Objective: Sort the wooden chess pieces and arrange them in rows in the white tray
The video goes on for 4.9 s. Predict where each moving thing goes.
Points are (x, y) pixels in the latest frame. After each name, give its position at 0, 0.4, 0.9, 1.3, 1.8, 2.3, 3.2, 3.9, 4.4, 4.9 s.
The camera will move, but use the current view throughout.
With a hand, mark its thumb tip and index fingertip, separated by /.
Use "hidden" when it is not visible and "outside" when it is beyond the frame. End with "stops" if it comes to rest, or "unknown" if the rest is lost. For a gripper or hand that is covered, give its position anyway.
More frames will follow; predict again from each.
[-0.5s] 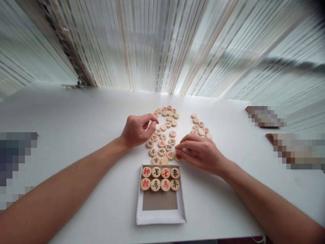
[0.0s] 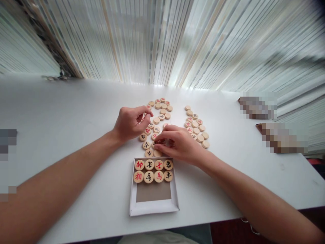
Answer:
round wooden chess piece with black 車 character: (155, 146) (157, 144) (164, 129) (162, 128) (162, 128) (162, 129) (164, 128) (165, 132) (166, 131) (167, 132)
left hand: (148, 116)/(152, 118) (149, 116)/(152, 119) (154, 115)/(154, 120) (163, 127)/(163, 128) (163, 131)/(165, 129) (164, 130)/(167, 125) (163, 134)/(167, 124) (163, 138)/(169, 129) (163, 135)/(169, 128) (164, 141)/(172, 130)
right hand: (155, 145)/(155, 144) (157, 146)/(157, 145) (166, 131)/(165, 128) (163, 129)/(161, 126) (163, 130)/(165, 128) (164, 129)/(163, 126) (162, 137)/(162, 125) (161, 133)/(161, 134) (160, 139)/(162, 133) (161, 137)/(165, 138)

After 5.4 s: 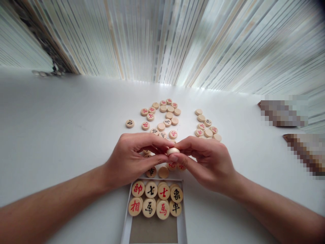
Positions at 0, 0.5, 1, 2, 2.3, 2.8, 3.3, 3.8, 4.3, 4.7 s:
round wooden chess piece with black 車 character: (173, 152) (171, 149) (171, 143) (171, 144) (173, 146) (173, 147) (171, 144) (171, 144) (175, 151) (173, 151)
left hand: (172, 158)/(176, 147) (169, 154)/(175, 145) (167, 147)/(172, 139) (167, 149)/(172, 141) (168, 150)/(174, 145) (169, 150)/(174, 144) (170, 148)/(172, 146) (170, 152)/(172, 141) (171, 158)/(181, 147) (171, 159)/(179, 147)
right hand: (168, 161)/(170, 159) (171, 159)/(169, 151) (175, 142)/(168, 136) (171, 157)/(169, 137) (170, 157)/(170, 141) (173, 155)/(170, 139) (173, 143)/(165, 148) (172, 149)/(168, 138) (166, 161)/(171, 156) (170, 152)/(175, 157)

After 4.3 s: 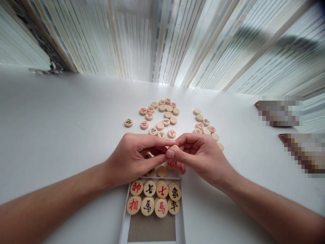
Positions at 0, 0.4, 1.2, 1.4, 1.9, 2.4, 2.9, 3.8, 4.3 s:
round wooden chess piece with black 車 character: (174, 150) (171, 149) (174, 155) (174, 155) (170, 153) (170, 150) (173, 147) (178, 215) (176, 210)
left hand: (169, 157)/(179, 146) (170, 158)/(177, 146) (171, 160)/(181, 154) (172, 162)/(179, 155) (168, 160)/(178, 147) (164, 149)/(171, 145) (166, 153)/(169, 150) (154, 150)/(156, 156) (156, 149)/(158, 156)
right hand: (165, 159)/(170, 154) (169, 151)/(173, 155) (165, 169)/(176, 160) (164, 164)/(175, 161) (168, 161)/(168, 157) (170, 159)/(167, 146) (173, 160)/(170, 145) (184, 230)/(177, 226) (181, 223)/(173, 221)

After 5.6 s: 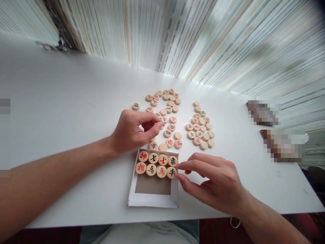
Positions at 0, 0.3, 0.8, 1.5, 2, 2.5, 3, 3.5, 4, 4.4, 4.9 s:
round wooden chess piece with red 車 character: (166, 91) (166, 91) (166, 91) (166, 91) (166, 91) (166, 91) (166, 91) (166, 91) (166, 91) (165, 92) (173, 95)
left hand: (161, 124)/(162, 130) (162, 123)/(161, 130) (161, 113)/(162, 122) (157, 34)/(162, 55) (145, 100)/(148, 104) (153, 121)/(156, 124) (149, 110)/(150, 115) (145, 105)/(147, 110) (142, 99)/(144, 104) (143, 100)/(144, 106) (161, 108)/(163, 111)
right hand: (179, 174)/(179, 172) (185, 151)/(185, 157) (183, 145)/(185, 152) (187, 141)/(189, 152) (191, 133)/(185, 130) (185, 138)/(183, 137) (189, 135)/(184, 136) (186, 105)/(181, 109) (170, 89)/(165, 86) (164, 92)/(163, 92) (175, 99)/(166, 100)

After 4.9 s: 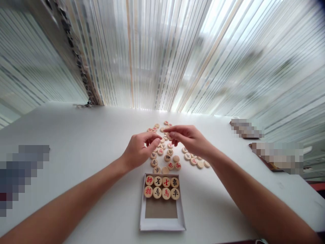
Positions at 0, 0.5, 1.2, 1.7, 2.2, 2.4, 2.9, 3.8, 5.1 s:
round wooden chess piece with red 車 character: (167, 132) (171, 155) (169, 155) (169, 155) (170, 153) (170, 155) (172, 158) (174, 157) (171, 156)
left hand: (161, 140)/(163, 141) (171, 157)/(170, 157) (169, 160)/(170, 160) (169, 159)/(171, 156) (172, 162)/(172, 151) (171, 164)/(171, 153) (171, 170)/(178, 158) (168, 165)/(176, 155) (168, 161)/(172, 156)
right hand: (169, 133)/(164, 134) (170, 157)/(170, 154) (169, 159)/(170, 156) (169, 159)/(169, 156) (170, 159)/(169, 152) (169, 163)/(168, 152) (169, 168)/(172, 161) (167, 170)/(169, 159) (171, 162)/(165, 157)

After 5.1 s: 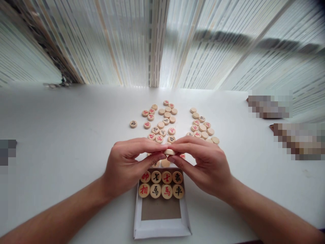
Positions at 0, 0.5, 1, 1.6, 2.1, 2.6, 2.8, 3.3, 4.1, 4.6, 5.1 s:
round wooden chess piece with red 車 character: (170, 152) (168, 149) (168, 150) (170, 156) (172, 161) (173, 161) (173, 161) (173, 162) (171, 158) stops
left hand: (165, 155)/(171, 150) (167, 156)/(168, 144) (169, 156)/(169, 146) (171, 165)/(174, 150) (172, 168)/(177, 161) (172, 169)/(176, 157) (172, 168)/(175, 156) (172, 168)/(178, 159) (173, 168)/(175, 154) (164, 160)/(168, 157) (163, 159)/(167, 157)
right hand: (170, 156)/(161, 151) (169, 158)/(167, 144) (168, 157)/(160, 151) (166, 155)/(173, 173) (166, 160)/(178, 177) (171, 163)/(176, 176) (169, 168)/(176, 176) (170, 160)/(177, 179) (170, 160)/(173, 169) (170, 162)/(166, 155) (171, 166)/(167, 155)

